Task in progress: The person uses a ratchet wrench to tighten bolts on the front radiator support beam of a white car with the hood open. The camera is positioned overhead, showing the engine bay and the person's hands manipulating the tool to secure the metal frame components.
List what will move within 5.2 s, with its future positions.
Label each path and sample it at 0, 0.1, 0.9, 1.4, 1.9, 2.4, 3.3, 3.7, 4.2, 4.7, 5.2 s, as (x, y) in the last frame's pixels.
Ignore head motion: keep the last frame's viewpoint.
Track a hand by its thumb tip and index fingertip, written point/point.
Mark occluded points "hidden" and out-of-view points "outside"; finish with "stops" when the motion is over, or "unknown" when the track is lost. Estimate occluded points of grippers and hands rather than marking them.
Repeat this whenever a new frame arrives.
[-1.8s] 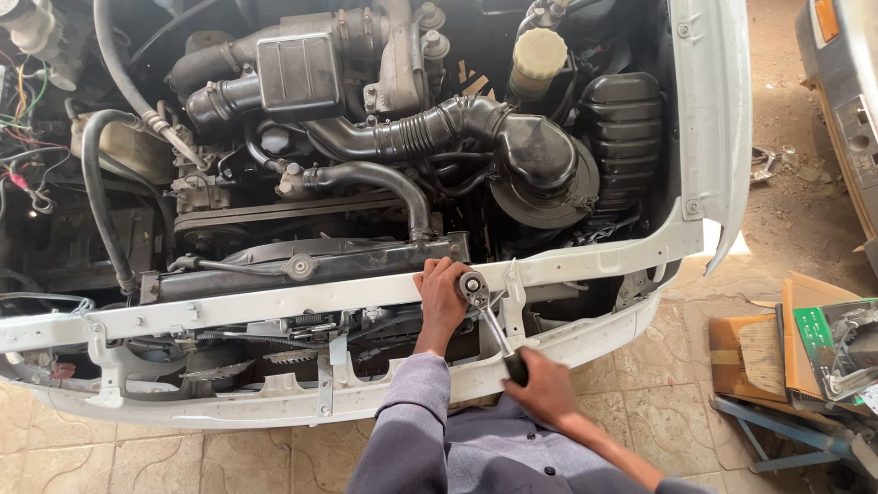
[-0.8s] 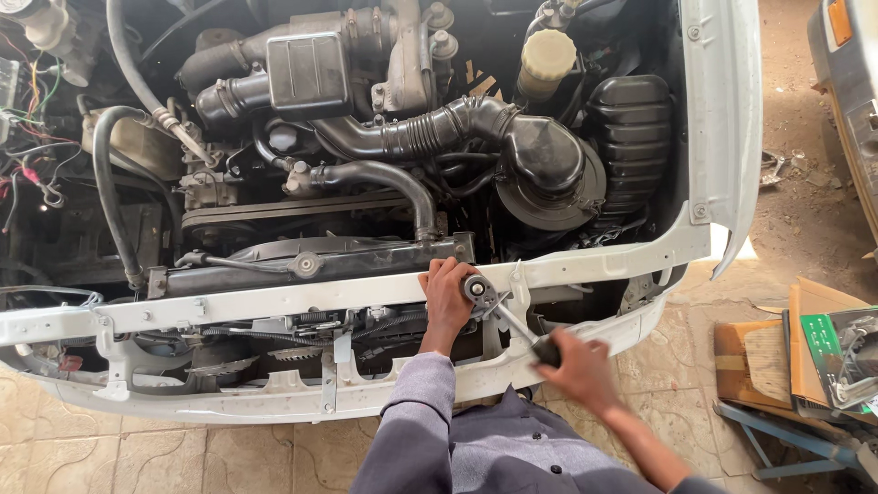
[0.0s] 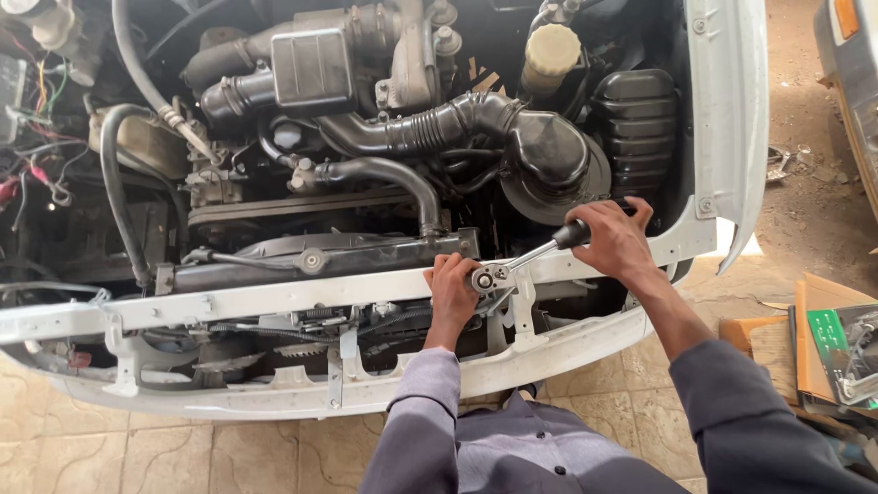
chrome ratchet wrench with black grip: (546, 247) (548, 259) (551, 262) (544, 312) (550, 285) (552, 288) (554, 274) (518, 336) (551, 289) (546, 300) (543, 306)
right hand: (575, 250)/(571, 225) (577, 269)/(574, 245) (587, 268)/(583, 237) (559, 344)/(561, 327) (582, 302)/(579, 273) (574, 304)/(577, 268) (575, 287)/(568, 260) (527, 370)/(534, 351) (575, 310)/(571, 293) (564, 322)/(562, 296) (553, 326)/(559, 310)

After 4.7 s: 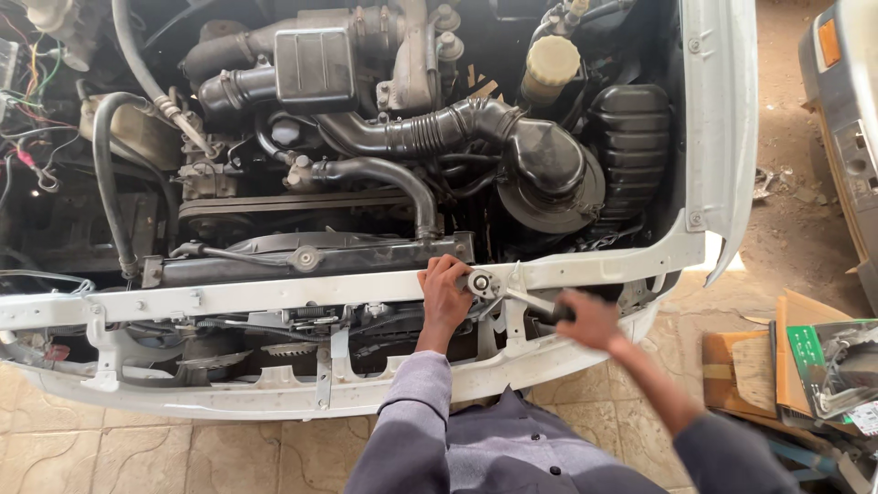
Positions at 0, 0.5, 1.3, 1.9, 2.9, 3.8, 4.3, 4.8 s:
chrome ratchet wrench with black grip: (540, 305) (538, 310) (509, 340) (540, 251) (543, 252) (547, 296) (550, 269) (517, 338)
right hand: (558, 327)/(557, 301) (548, 330)/(554, 314) (506, 376)/(514, 358) (561, 258)/(549, 231) (566, 257)/(559, 228) (560, 314)/(563, 278) (562, 282)/(562, 250) (511, 361)/(521, 352)

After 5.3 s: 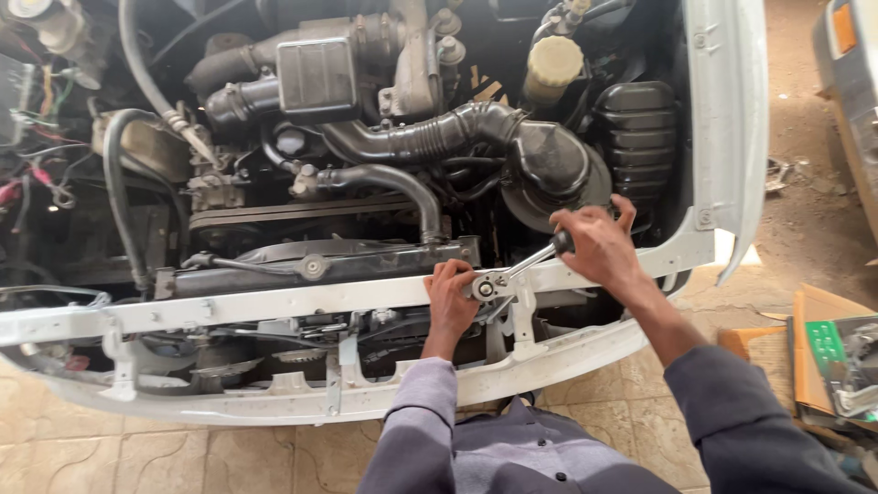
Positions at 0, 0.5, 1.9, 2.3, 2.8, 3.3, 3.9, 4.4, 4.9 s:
chrome ratchet wrench with black grip: (543, 254) (511, 347) (540, 250) (545, 311) (551, 277) (543, 327) (545, 261) (531, 338) (549, 285)
right hand: (562, 253)/(554, 226) (511, 370)/(522, 354) (562, 251)/(555, 229) (555, 335)/(561, 319) (567, 290)/(569, 266) (539, 355)/(549, 344) (570, 269)/(560, 241) (538, 368)/(538, 344) (573, 299)/(571, 268)

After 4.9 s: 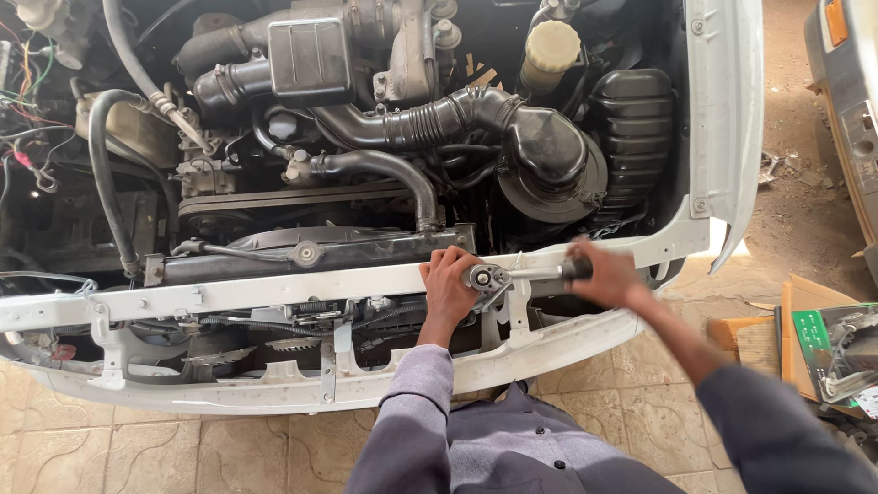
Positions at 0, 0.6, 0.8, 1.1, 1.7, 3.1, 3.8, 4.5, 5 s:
chrome ratchet wrench with black grip: (547, 273) (512, 339) (522, 330) (549, 259) (513, 338) (550, 281) (552, 281) (550, 252) (553, 252)
right hand: (571, 287)/(569, 257) (509, 375)/(521, 332) (528, 357)/(530, 334) (573, 265)/(566, 228) (504, 363)/(516, 334) (571, 292)/(570, 250) (567, 290)/(561, 276) (568, 259)/(557, 246) (572, 260)/(564, 247)

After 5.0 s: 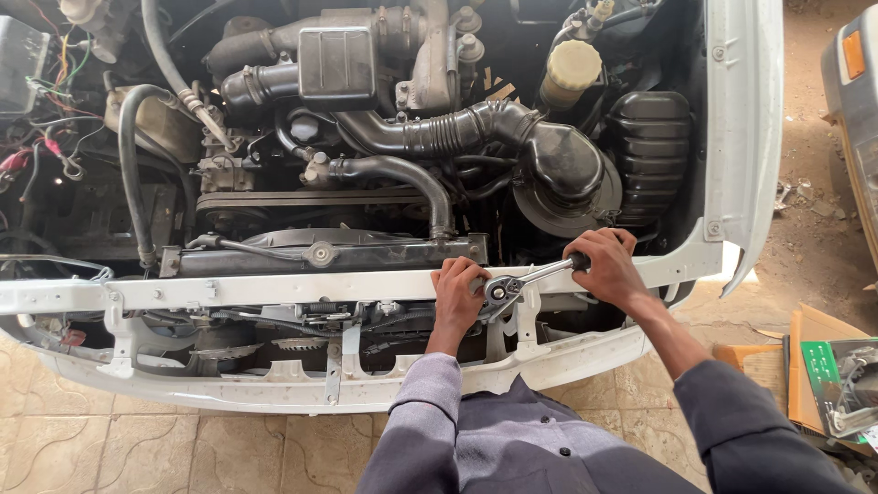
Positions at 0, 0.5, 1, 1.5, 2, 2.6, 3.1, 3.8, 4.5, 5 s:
chrome ratchet wrench with black grip: (558, 266) (561, 275) (559, 274) (554, 284) (554, 269) (607, 326) (597, 353) (590, 359) (587, 362) (576, 355)
small chrome socket: hidden hidden hidden hidden (481, 284) (479, 282) (480, 284) (458, 277) (484, 278) (479, 291)
left hand: (484, 290)/(487, 279) (483, 288)/(490, 278) (483, 289)/(491, 278) (481, 288)/(488, 277) (487, 288)/(491, 279) (490, 292)/(489, 275) (488, 291)/(489, 281) (471, 275)/(472, 267) (481, 272)/(498, 272) (466, 284)/(484, 289)
right hand: (577, 275)/(570, 262) (577, 284)/(571, 270) (568, 279)/(564, 266) (562, 289)/(555, 280) (560, 271)/(550, 267) (606, 337)/(606, 324) (601, 363)/(599, 351) (596, 374)/(595, 361) (593, 380)/(593, 367) (582, 369)/(583, 353)

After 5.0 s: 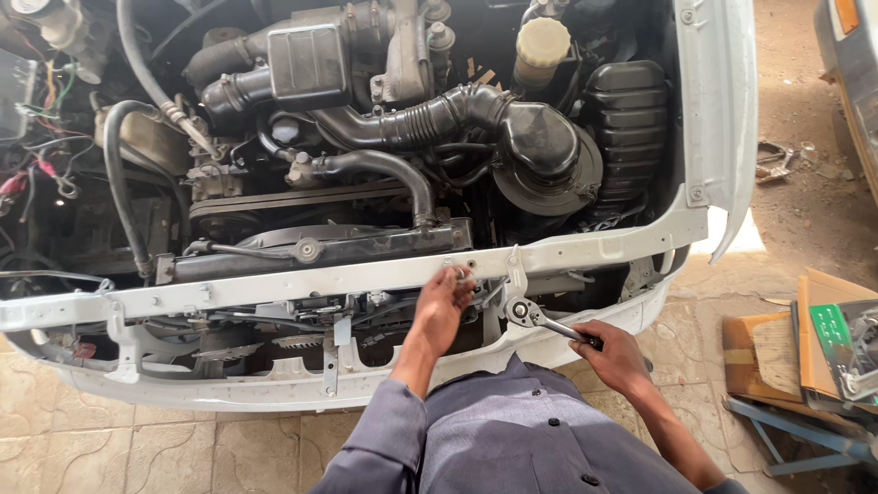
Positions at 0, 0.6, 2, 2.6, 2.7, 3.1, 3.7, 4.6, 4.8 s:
chrome ratchet wrench with black grip: (565, 331) (502, 323) (403, 360) (360, 405) (356, 403) (374, 439) (382, 473) stops
small chrome socket: (462, 274) (492, 332) (498, 267) (486, 258) stops
left hand: (449, 269)/(467, 273) (486, 327)/(498, 327) (403, 325)/(418, 323) (362, 370)/(370, 365) (366, 369)/(373, 365) (387, 402)/(391, 399) (402, 441)/(410, 440) stops
right hand: (572, 343)/(572, 328) (511, 347)/(513, 332) (491, 272)/(499, 270) (479, 263)/(492, 262) stops

